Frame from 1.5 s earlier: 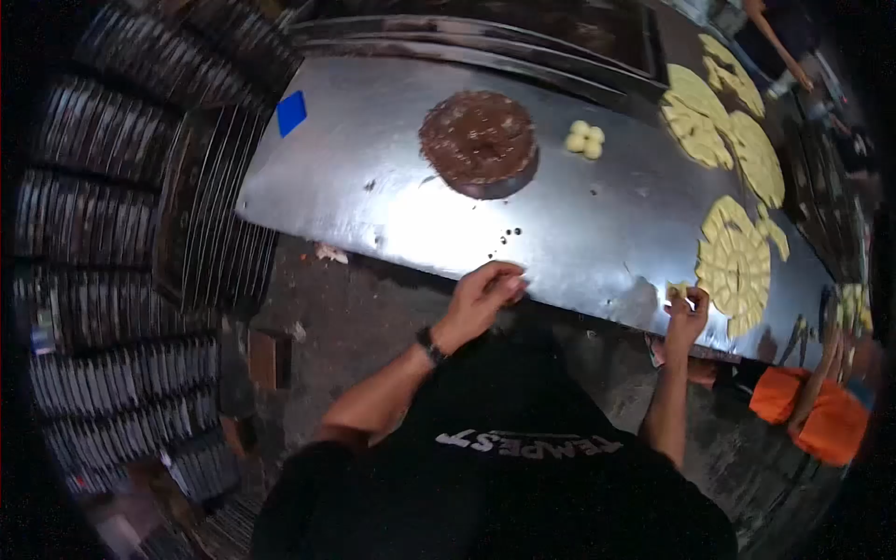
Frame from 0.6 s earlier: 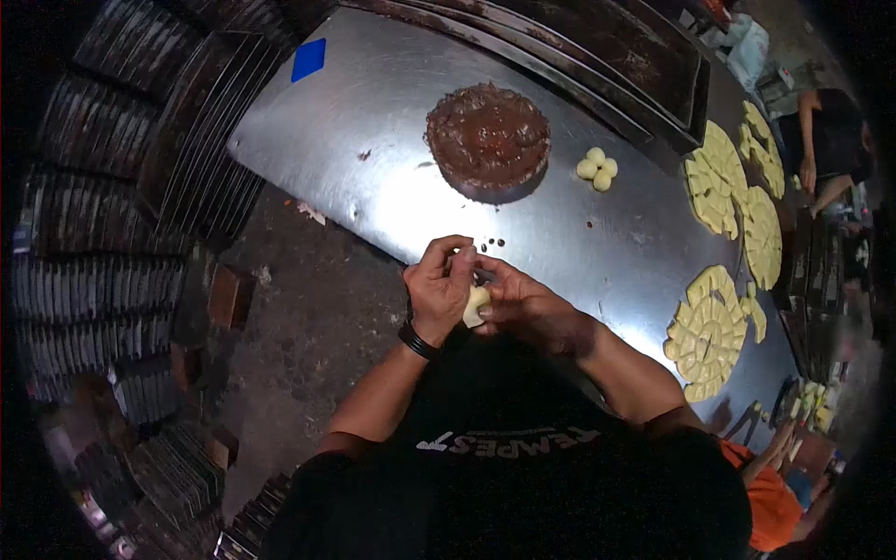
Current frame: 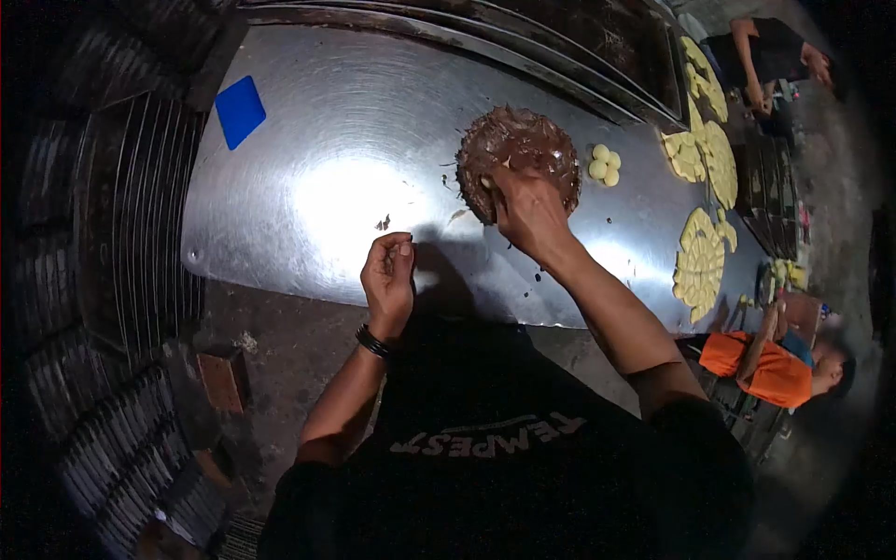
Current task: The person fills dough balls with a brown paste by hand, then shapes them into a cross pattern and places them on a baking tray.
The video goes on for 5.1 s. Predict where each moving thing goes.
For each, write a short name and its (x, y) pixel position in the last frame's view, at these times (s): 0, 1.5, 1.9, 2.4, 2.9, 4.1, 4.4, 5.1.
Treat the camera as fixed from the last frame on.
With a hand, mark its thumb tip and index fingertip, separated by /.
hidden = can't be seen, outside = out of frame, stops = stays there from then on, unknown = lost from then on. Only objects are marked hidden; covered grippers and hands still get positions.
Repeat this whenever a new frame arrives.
yellow dough piece: (489, 182) (629, 305) (623, 282) (631, 275) (621, 262) (698, 196) (647, 188) (645, 190)
left hand: (404, 244)/(407, 238) (655, 318)/(655, 310) (665, 311)/(660, 295) (664, 294)/(662, 288) (586, 331)/(572, 319) (577, 312)/(576, 304) (606, 353)/(601, 345) (554, 347)/(550, 339)
right hand: (503, 192)/(496, 177) (659, 309)/(655, 293) (656, 298)/(657, 282) (662, 289)/(661, 278) (645, 276)/(643, 268) (710, 214)/(714, 203) (658, 200)/(665, 182) (588, 165)/(602, 140)

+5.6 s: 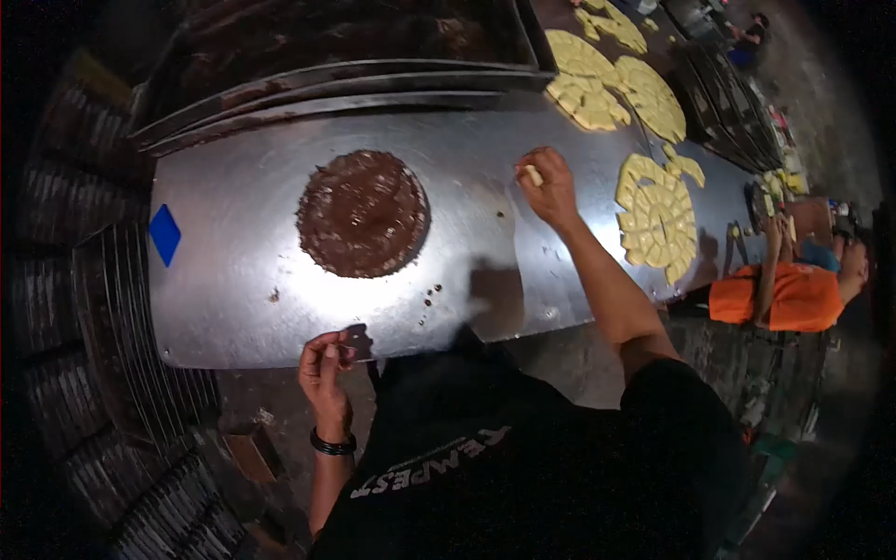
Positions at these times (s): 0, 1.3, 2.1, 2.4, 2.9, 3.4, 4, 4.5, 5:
cluster of four dough balls: (533, 175) (516, 67) (464, 47) stops
yellow dough piece: hidden hidden (646, 253) (654, 256) (647, 256) (521, 336) (356, 259) (528, 278) (547, 297)
left hand: (331, 345)/(337, 336) (298, 318)/(279, 310) (367, 301)/(338, 286) (602, 252)/(598, 239) (639, 233)/(628, 222) (469, 310)/(454, 278) (315, 385)/(320, 369) (488, 274)/(512, 263) (510, 296)/(519, 294)
right hand: (522, 171)/(524, 166) (506, 76)/(522, 57) (617, 252)/(611, 253) (648, 267)/(654, 263) (630, 269)/(632, 251) (524, 326)/(484, 314) (364, 256)/(350, 253) (533, 265)/(500, 248) (565, 292)/(542, 280)

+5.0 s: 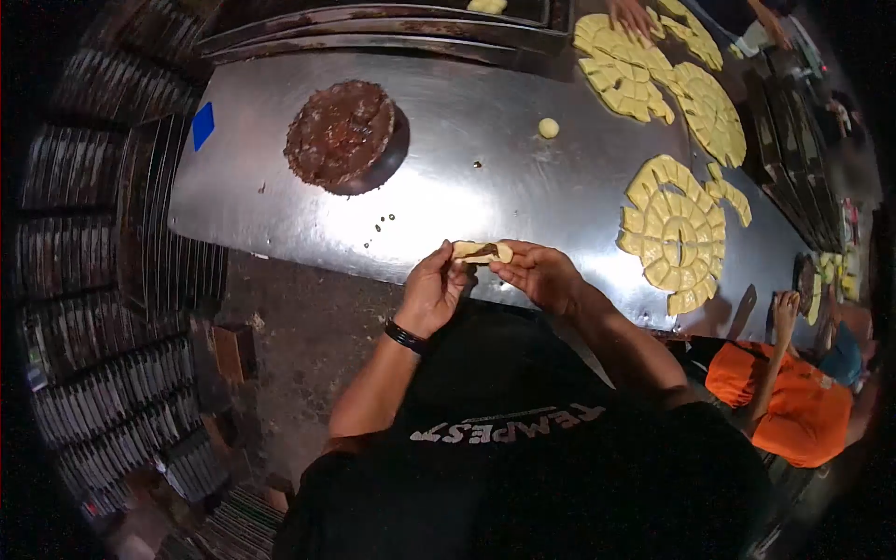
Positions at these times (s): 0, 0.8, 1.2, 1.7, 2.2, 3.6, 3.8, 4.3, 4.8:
yellow dough piece: (482, 252) (519, 221) (555, 247) hidden hidden (566, 134) stops
yellow dough piece: hidden hidden hidden hidden hidden (522, 257) (534, 292) (561, 232) (557, 229)
left hand: (447, 242)/(460, 244) (451, 228)/(476, 231) (382, 239)/(444, 212) (339, 247)/(428, 196) (309, 167)/(393, 154) (437, 251)/(476, 150) (483, 295)/(500, 180) (463, 315)/(525, 199) (581, 345)/(547, 222)
right hand: (513, 259)/(496, 241) (529, 234)/(520, 220) (551, 235)/(550, 234) (548, 220)/(545, 213) (573, 208)/(576, 207) (529, 268)/(529, 230) (538, 294)/(519, 239) (573, 239)/(554, 212) (568, 234)/(555, 209)

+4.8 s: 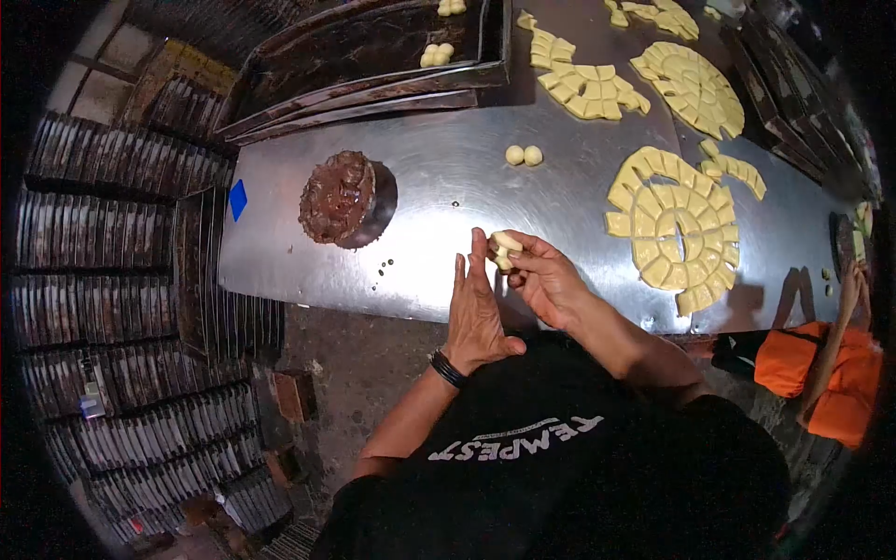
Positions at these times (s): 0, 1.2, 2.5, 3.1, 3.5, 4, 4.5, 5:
yellow dough piece: (504, 249) (441, 259) (360, 272) (422, 284) (437, 280) (456, 275) (433, 268) (526, 257)
left hand: (519, 354)/(468, 246) (323, 311)/(378, 255) (327, 277)/(351, 264) (403, 299)/(414, 287) (348, 288)/(377, 267) (445, 285)/(441, 268) (433, 292)/(437, 271) (403, 270)/(416, 259)
right hand: (513, 252)/(503, 232) (452, 263)/(437, 245) (372, 267)/(360, 250) (439, 280)/(426, 269) (395, 272)/(391, 259) (469, 268)/(463, 262) (448, 278)/(441, 265) (535, 270)/(537, 267)

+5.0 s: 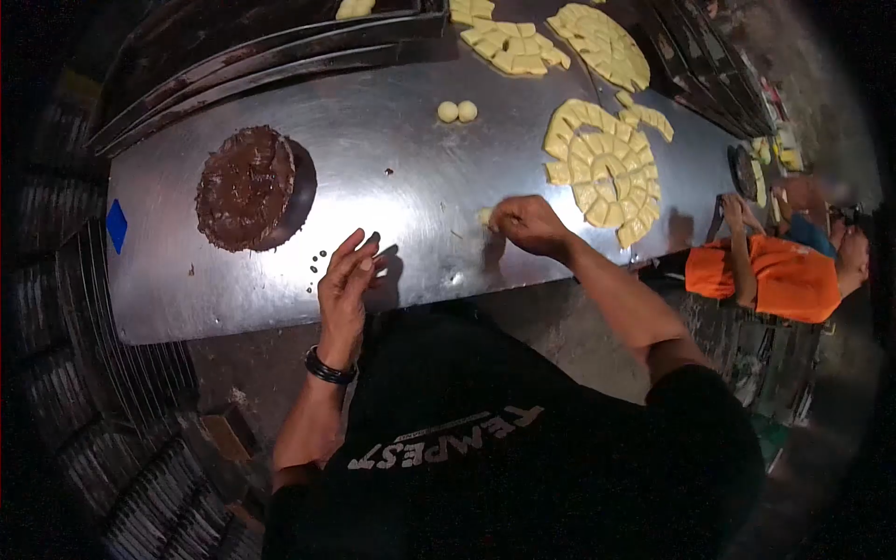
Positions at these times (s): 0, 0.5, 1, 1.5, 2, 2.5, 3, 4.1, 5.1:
yellow dough piece: (486, 217) (483, 212) (489, 193) (497, 172) (504, 150) (393, 231) (172, 287) (165, 211) (165, 211)
yellow dough piece: (557, 172) (557, 172) (557, 172) (557, 172) (557, 172) (557, 172) hidden (554, 187) (411, 146)
left hand: (366, 257)/(373, 241) (401, 288)/(390, 273) (386, 282)/(382, 263) (310, 293)/(315, 275) (343, 261)/(349, 245) (377, 236)/(379, 226) (160, 290)/(168, 279) (459, 213)/(456, 199) (480, 149)/(461, 133)
right hand: (499, 229)/(498, 225) (487, 211)/(479, 207) (491, 210)/(487, 204) (506, 185)/(509, 177) (491, 161)/(494, 131) (411, 256)/(377, 188) (272, 295)/(264, 262) (564, 189)/(558, 180) (559, 134)/(562, 122)

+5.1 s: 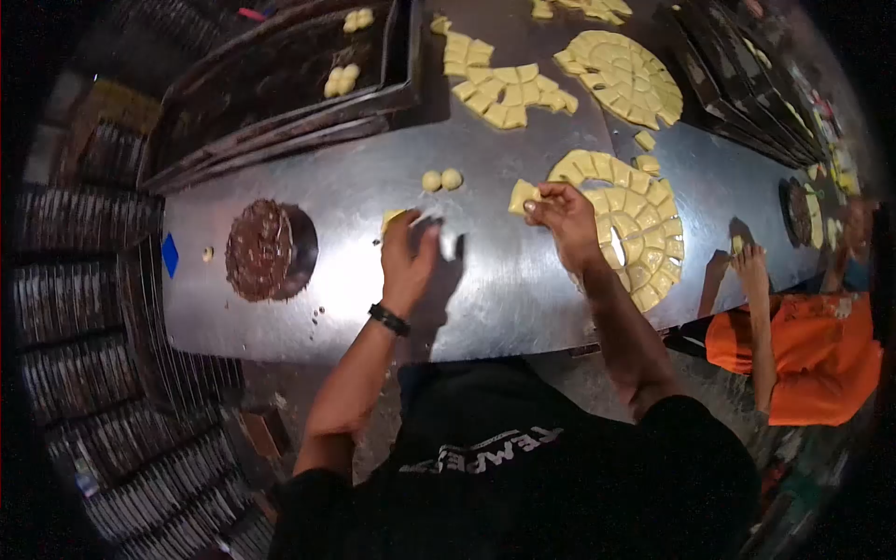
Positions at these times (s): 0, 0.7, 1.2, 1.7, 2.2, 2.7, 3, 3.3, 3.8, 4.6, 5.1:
yellow dough piece: (524, 199) (336, 323) (260, 285) (339, 318) (382, 327) (464, 295) (436, 302) (440, 253) (448, 167) (430, 164) (430, 164)
yellow dough piece: hidden hidden hidden hidden hidden hidden hidden hidden hidden (517, 117) (423, 280)
left hand: (435, 233)/(421, 215) (300, 324)/(306, 300) (252, 384)/(255, 377) (304, 324)/(325, 314) (358, 340)/(373, 327) (377, 358)/(389, 340) (371, 336)/(382, 325) (365, 357)/(373, 347) (332, 352)/(339, 339) (341, 347)/(356, 337) (396, 267)/(375, 245)
right hand: (526, 207)/(534, 191) (325, 324)/(314, 308) (259, 290)/(253, 286) (346, 323)/(324, 301) (388, 324)/(379, 315) (466, 329)/(467, 323) (448, 300)/(444, 298) (467, 255)/(464, 244) (437, 165)/(441, 162) (515, 117)/(528, 114) (429, 278)/(426, 250)

